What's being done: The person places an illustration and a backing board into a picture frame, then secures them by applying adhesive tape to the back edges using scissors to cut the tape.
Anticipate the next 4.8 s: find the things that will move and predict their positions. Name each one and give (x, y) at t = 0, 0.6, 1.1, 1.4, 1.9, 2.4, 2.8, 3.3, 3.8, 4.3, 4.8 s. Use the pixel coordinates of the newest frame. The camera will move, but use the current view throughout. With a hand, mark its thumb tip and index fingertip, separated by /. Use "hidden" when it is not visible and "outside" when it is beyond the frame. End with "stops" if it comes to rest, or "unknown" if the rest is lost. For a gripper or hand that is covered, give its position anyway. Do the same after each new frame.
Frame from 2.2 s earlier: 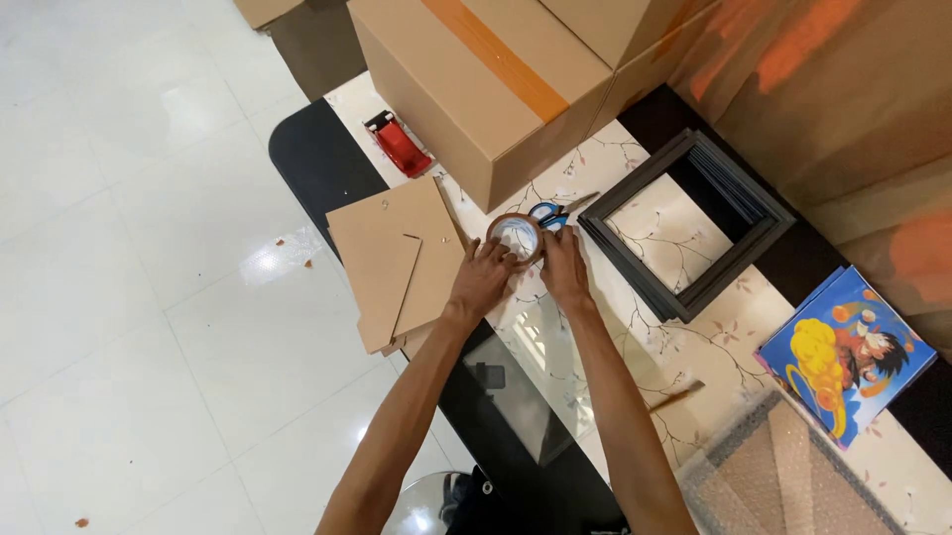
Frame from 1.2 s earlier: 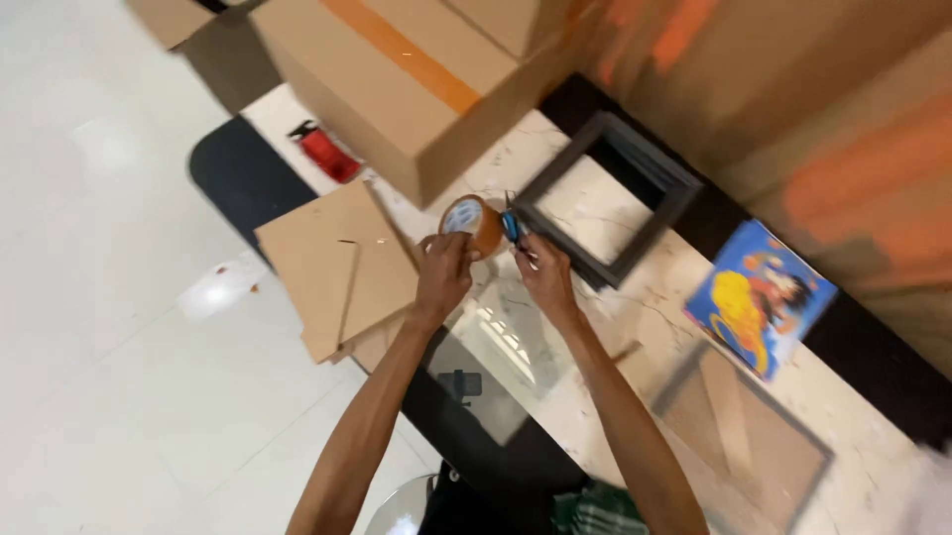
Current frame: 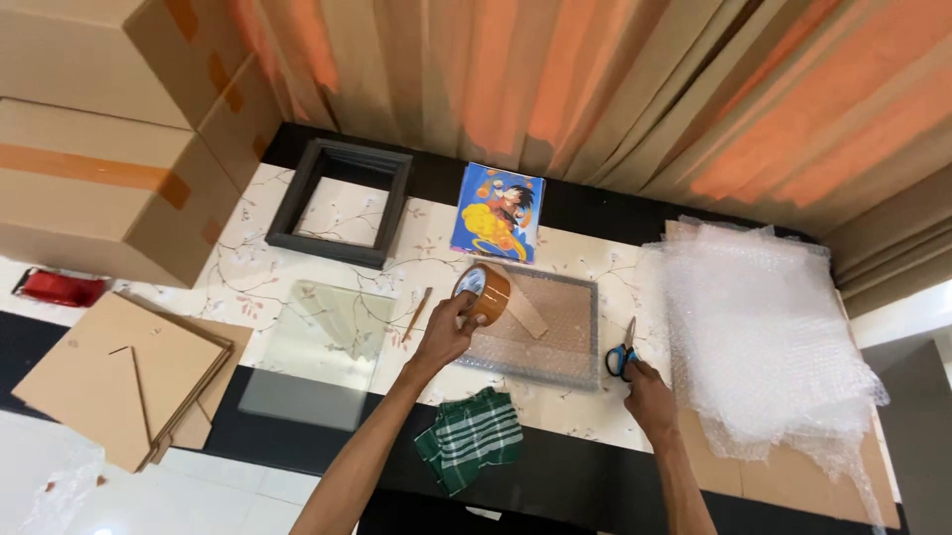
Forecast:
brown packing tape roll: (482, 294) (506, 302) (522, 297) (527, 293) (524, 293) (502, 297) (501, 300) (499, 310) (502, 308) (518, 321) (510, 312)
left hand: (486, 315)/(478, 312) (491, 331)/(492, 335) (518, 321)/(512, 294) (523, 329)/(516, 309) (517, 329)/(511, 317) (511, 339)/(518, 319) (513, 342)/(519, 323) (513, 349)/(515, 329) (513, 351)/(518, 332) (520, 343)/(519, 322) (528, 345)/(524, 324)
right hand: (635, 386)/(625, 375) (541, 300)/(523, 303) (528, 329)/(529, 321) (534, 321)/(539, 316) (543, 308)/(541, 320) (531, 316)/(532, 309) (535, 316)/(532, 312) (533, 321)/(527, 317) (537, 325)/(535, 327) stops

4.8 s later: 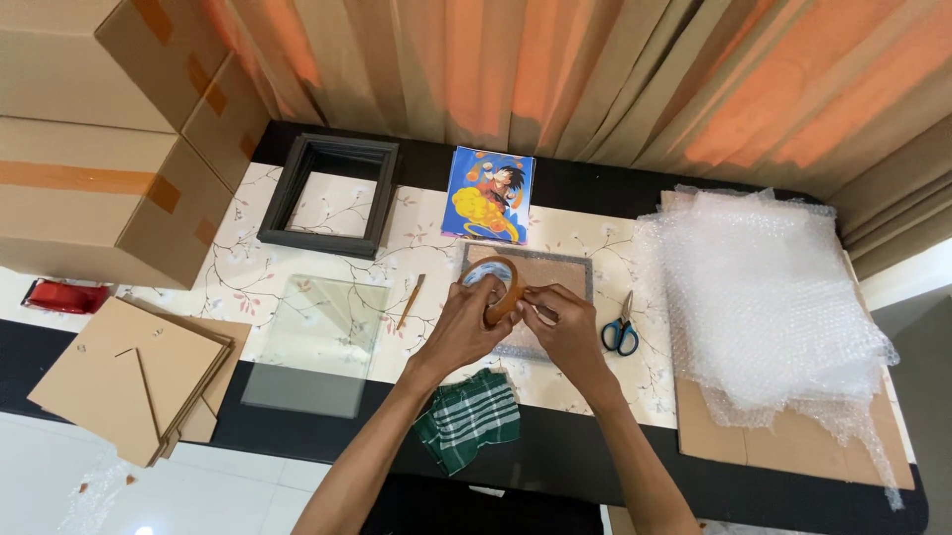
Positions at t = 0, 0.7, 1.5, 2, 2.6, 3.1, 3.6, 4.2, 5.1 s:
brown packing tape roll: (489, 288) (486, 291) (488, 286) (491, 290) (492, 292) (494, 297) (493, 294) (498, 313) (500, 320)

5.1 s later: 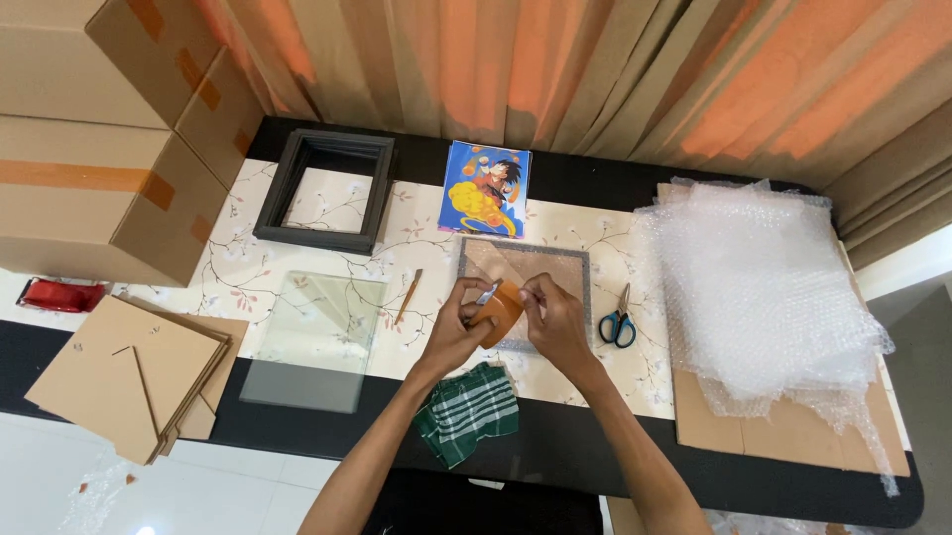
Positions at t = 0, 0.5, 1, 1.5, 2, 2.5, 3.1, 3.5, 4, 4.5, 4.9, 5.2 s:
brown packing tape roll: (498, 312) (503, 318) (509, 319) (510, 320) (522, 305) (523, 315) (521, 311) (516, 314) stops
blue-handled scissors: (619, 321) (619, 321) (619, 321) (619, 321) (619, 321) (619, 321) (623, 317) (618, 323) (602, 326) (578, 298) (557, 292) (551, 286)
left hand: (498, 323)/(496, 291) (502, 335)/(500, 301) (508, 343)/(502, 311) (503, 343)/(509, 320) (516, 306)/(510, 267) (531, 279)/(528, 278) (522, 278)/(522, 273) (522, 286)/(522, 281) (522, 277)/(526, 276) stops
right hand: (519, 292)/(521, 297) (541, 283)/(540, 287) (555, 262)/(553, 265) (560, 257)/(557, 262) (537, 263)/(538, 261) (569, 274)/(568, 261) (607, 336)/(628, 340) (619, 352)/(625, 353) (621, 351)/(623, 341) (582, 322)/(585, 289) (558, 314)/(562, 283) (558, 309)/(555, 281)

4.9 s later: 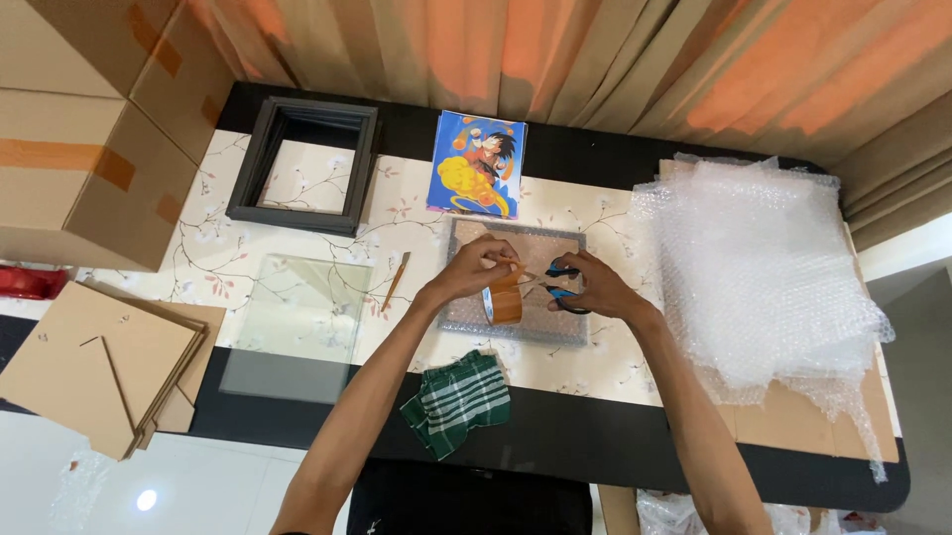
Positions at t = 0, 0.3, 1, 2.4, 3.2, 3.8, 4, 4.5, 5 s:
brown packing tape roll: (503, 302) (501, 298) (501, 299) (506, 300) (515, 302) (508, 304) (504, 303) (472, 301) (360, 284)
blue-handled scissors: (549, 284) (543, 277) (544, 276) (545, 277) (615, 320) (618, 339) stops
small cut piece of brown tape: hidden hidden hidden hidden (518, 262) (517, 263) (516, 265) (502, 268) (395, 236)
left hand: (513, 269)/(515, 261) (514, 267)/(517, 260) (514, 270)/(519, 261) (516, 268)/(519, 260) (517, 262)/(518, 252) (515, 265)/(516, 255) (516, 265)/(516, 255) (499, 266)/(502, 255) (394, 235)/(392, 226)
right hand: (550, 303)/(555, 270) (550, 298)/(548, 267) (549, 291)/(546, 272) (549, 291)/(550, 282) (620, 337)/(634, 322) (633, 337)/(630, 336) (626, 332)/(632, 333) (492, 293)/(496, 297) (409, 281)/(410, 283)

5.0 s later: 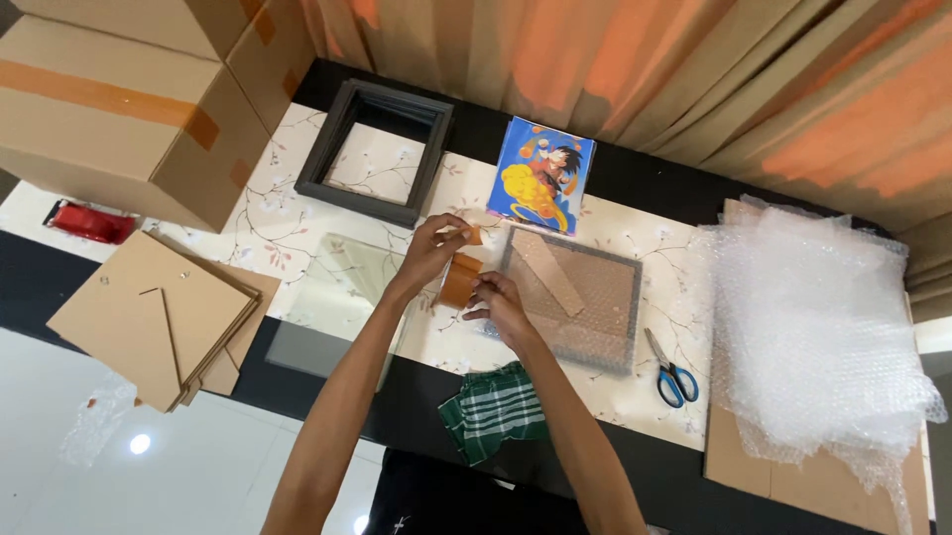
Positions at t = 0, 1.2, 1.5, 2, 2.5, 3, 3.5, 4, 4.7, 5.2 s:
brown packing tape roll: (460, 282) (456, 303) (455, 314) (441, 319) (448, 313) (444, 295) stops
small cut piece of brown tape: (472, 235) (507, 253) (503, 263) (477, 257) (481, 258) (508, 265) (541, 303) (568, 301) (529, 294) (518, 293)
left hand: (472, 234)/(470, 224) (506, 253)/(507, 245) (508, 262)/(513, 252) (489, 251)/(490, 248) (494, 248)/(497, 247) (502, 261)/(502, 245) (534, 301)/(537, 255) (534, 301)/(542, 272) (492, 304)/(499, 301) (498, 302)/(498, 303)
right hand: (473, 281)/(473, 282) (472, 293)/(471, 295) (497, 286)/(479, 294) (469, 307)/(459, 307) (475, 294)/(463, 294) (485, 296)/(466, 303) (545, 277)/(533, 281) (565, 294)/(563, 288) (520, 305)/(522, 291) (502, 308)/(508, 290)

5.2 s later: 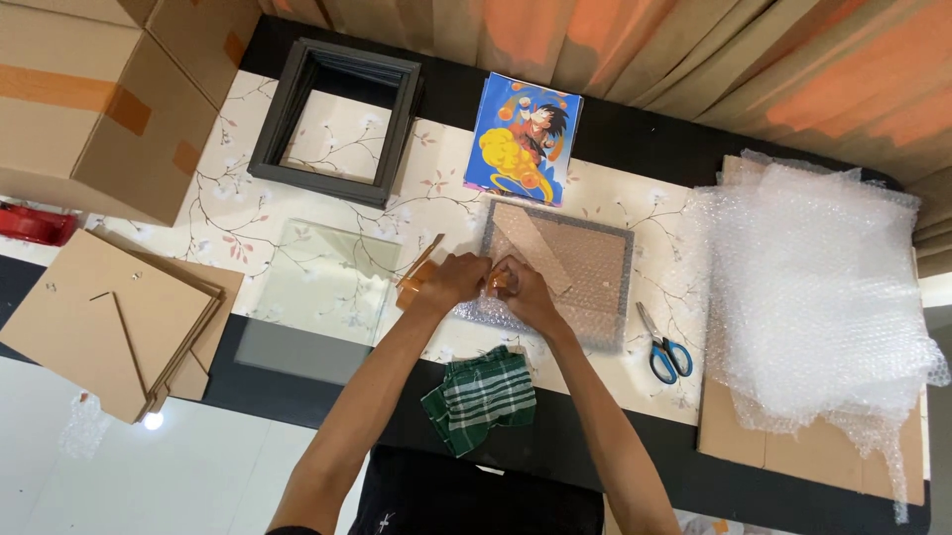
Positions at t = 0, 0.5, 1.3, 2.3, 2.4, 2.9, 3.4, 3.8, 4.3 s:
brown packing tape roll: (415, 285) (415, 285) (415, 285) (415, 285) (415, 285) (415, 285) (444, 299) (431, 276) (433, 295)
left hand: (480, 285)/(481, 286) (481, 285)/(482, 278) (487, 298)/(484, 273) (484, 285)/(489, 266) (484, 283)/(491, 262) (486, 272)/(492, 252) (501, 223)/(512, 216) (426, 290)/(436, 256) (430, 283)/(436, 279)
right hand: (482, 296)/(488, 275) (486, 293)/(490, 278) (491, 295)/(492, 281) (491, 306)/(494, 274) (485, 311)/(484, 281) (492, 308)/(490, 279) (424, 317)/(449, 277) (419, 298)/(433, 291) (424, 312)/(438, 304)

